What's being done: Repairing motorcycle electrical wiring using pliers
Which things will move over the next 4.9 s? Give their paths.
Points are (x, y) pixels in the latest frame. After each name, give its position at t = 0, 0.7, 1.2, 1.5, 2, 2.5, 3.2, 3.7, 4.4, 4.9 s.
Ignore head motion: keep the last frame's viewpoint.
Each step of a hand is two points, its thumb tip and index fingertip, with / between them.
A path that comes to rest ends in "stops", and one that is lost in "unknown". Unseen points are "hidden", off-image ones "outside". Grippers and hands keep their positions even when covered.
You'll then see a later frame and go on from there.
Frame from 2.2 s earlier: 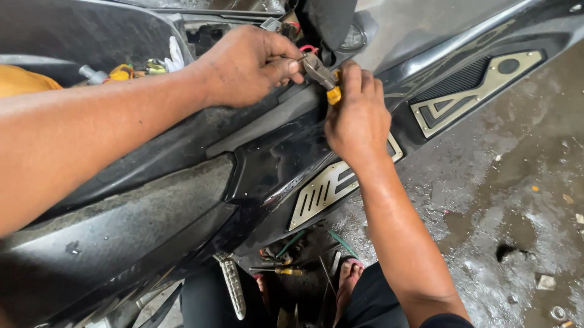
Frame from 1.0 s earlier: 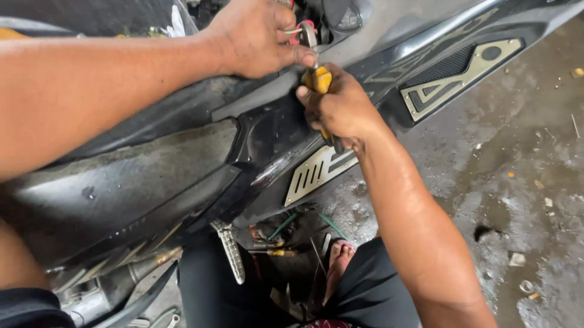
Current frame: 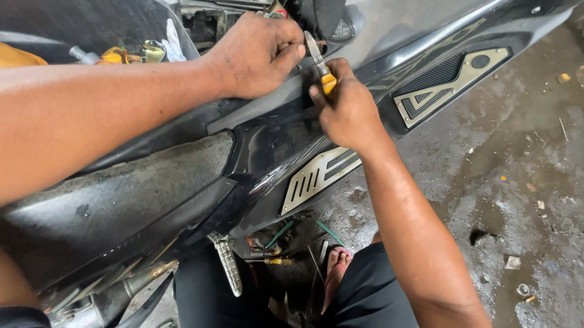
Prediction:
yellow-handled cutting pliers: (328, 82) (345, 94) (389, 133) (391, 132) (366, 132) (322, 68) (314, 58) (321, 63) stops
bundle of red and green wires: (297, 44) (291, 45) (272, 41) (277, 46) (282, 41) (286, 44) (286, 37) (289, 34) (294, 42) (294, 43)
left hand: (299, 49)/(292, 56) (315, 67)/(263, 53) (249, 30)/(259, 14) (230, 43)/(266, 54) (283, 24)/(280, 23) (286, 41)/(284, 48) (299, 41)/(263, 36) (310, 32)/(275, 43) (290, 26)/(283, 30) (290, 27)/(288, 30)
right hand: (313, 90)/(326, 68) (328, 85)/(332, 84) (381, 123)/(388, 118) (379, 124)/(386, 120) (358, 130)/(376, 106) (328, 92)/(330, 43) (298, 68)/(314, 57) (302, 70)/(305, 59) (315, 70)/(326, 38) (312, 73)/(319, 44)

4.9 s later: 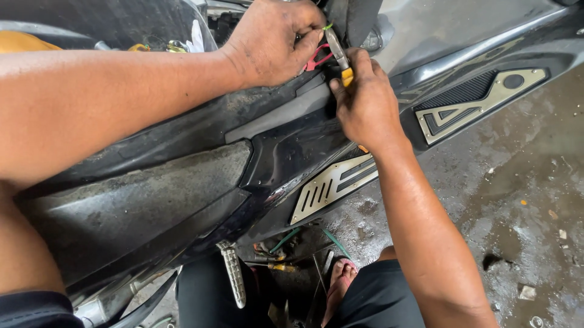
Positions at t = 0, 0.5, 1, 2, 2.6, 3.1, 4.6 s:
yellow-handled cutting pliers: (347, 76) (349, 78) (350, 80) (343, 82) (354, 79) (357, 91) (384, 118)
bundle of red and green wires: (319, 51) (321, 51) (324, 45) (314, 37) (326, 47) (326, 51) (327, 45)
left hand: (317, 34)/(315, 38) (316, 37)/(312, 41) (334, 60)/(310, 55) (339, 54)/(302, 50) (343, 66)/(316, 47) (323, 67)/(309, 54) (330, 52)/(304, 55)
right hand: (335, 83)/(345, 54) (333, 79)/(348, 69) (333, 87)/(348, 69) (321, 92)/(330, 65) (338, 89)/(356, 56) (340, 105)/(349, 69) (362, 119)/(371, 106)

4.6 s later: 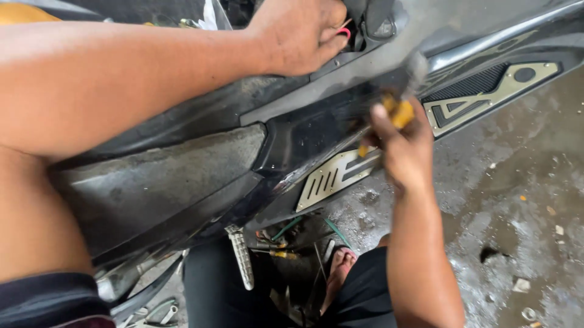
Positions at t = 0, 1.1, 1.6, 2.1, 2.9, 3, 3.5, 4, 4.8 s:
yellow-handled cutting pliers: (397, 108) (368, 236) stops
bundle of red and green wires: (343, 31) (301, 27) (324, 42) (319, 45) (331, 40) (332, 41) (320, 44) (319, 46) (332, 40)
left hand: (345, 39)/(319, 41) (288, 12)/outside (314, 31)/(322, 31) (313, 33)/(321, 39) (324, 39)/(320, 37) (320, 41)/(315, 42) (314, 32)/(323, 33) (312, 33)/(322, 44) (327, 42)/(324, 40)
right hand: (375, 108)/(383, 95) (307, 32)/outside (351, 45)/(334, 42) (339, 37)/(335, 34) (345, 33)/(334, 58) (330, 65)/(362, 25) (331, 40)/(336, 26) (345, 46)/(334, 39) (339, 49)/(335, 55)

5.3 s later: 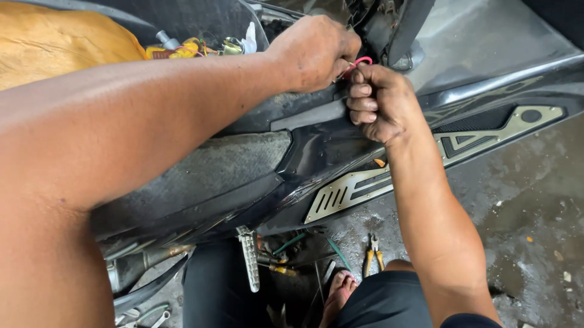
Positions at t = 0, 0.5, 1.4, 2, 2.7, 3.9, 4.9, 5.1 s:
bundle of red and green wires: (356, 65) (356, 63) (333, 50) (339, 62) (346, 69) (355, 69) (347, 68) (343, 71)
left hand: (346, 65)/(341, 62) (346, 67)/(342, 62) (339, 27)/(335, 31) (344, 47)/(344, 46) (340, 63)/(337, 63) (339, 62)/(344, 61) (341, 61)/(344, 59) (341, 61)/(341, 57)
right hand: (360, 74)/(362, 81) (360, 76)/(361, 83) (348, 56)/(358, 29) (358, 60)/(351, 51) (360, 63)/(360, 71) (364, 78)/(383, 52) (358, 69)/(367, 75) (360, 62)/(363, 79)

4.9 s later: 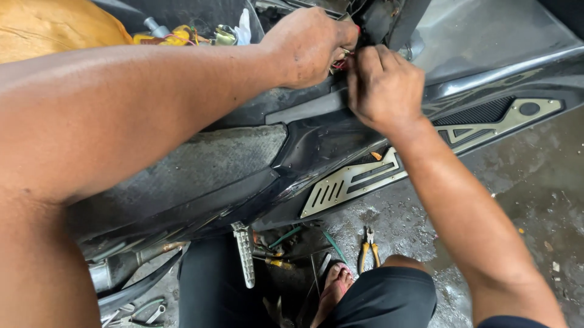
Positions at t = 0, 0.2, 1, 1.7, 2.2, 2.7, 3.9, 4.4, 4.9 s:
left hand: (336, 51)/(339, 48) (336, 50)/(336, 46) (341, 58)/(340, 63) (329, 30)/(333, 23) unknown
right hand: (353, 59)/(362, 66) (356, 52)/(358, 69) (357, 48)/(357, 66) (438, 136)/(430, 151) (399, 140)/(404, 145) (326, 91)/(339, 97) (402, 153)/(406, 159) unknown

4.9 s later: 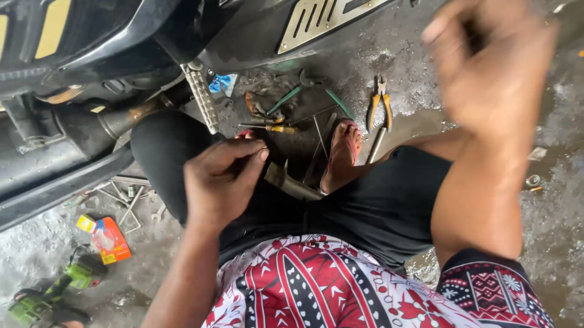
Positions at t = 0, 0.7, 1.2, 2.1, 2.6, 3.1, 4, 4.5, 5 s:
yellow-handled cutting pliers: (380, 102) (380, 102) (380, 102) (380, 102) (374, 97) (520, 160) (320, 169) (323, 176) (324, 179)
small copper ring terminal: (264, 149) (279, 195) hidden hidden (315, 83) (324, 99) (298, 117) (304, 124) (305, 131)
left hand: (266, 159)/(264, 153) (281, 196)/(282, 190) (268, 194)/(271, 186) (283, 150)/(284, 153) (307, 83)/(317, 87) (314, 105)/(324, 100) (291, 123)/(298, 114) (295, 131)/(303, 123) (295, 137)/(305, 130)
right hand: (433, 16)/(442, 50) (285, 195)/(282, 192) (285, 184)/(276, 178) (387, 108)/(396, 94) (375, 99)/(387, 91) (502, 159)/(517, 156) (313, 197)/(310, 179) (325, 215)/(307, 173) (331, 217)/(311, 172)

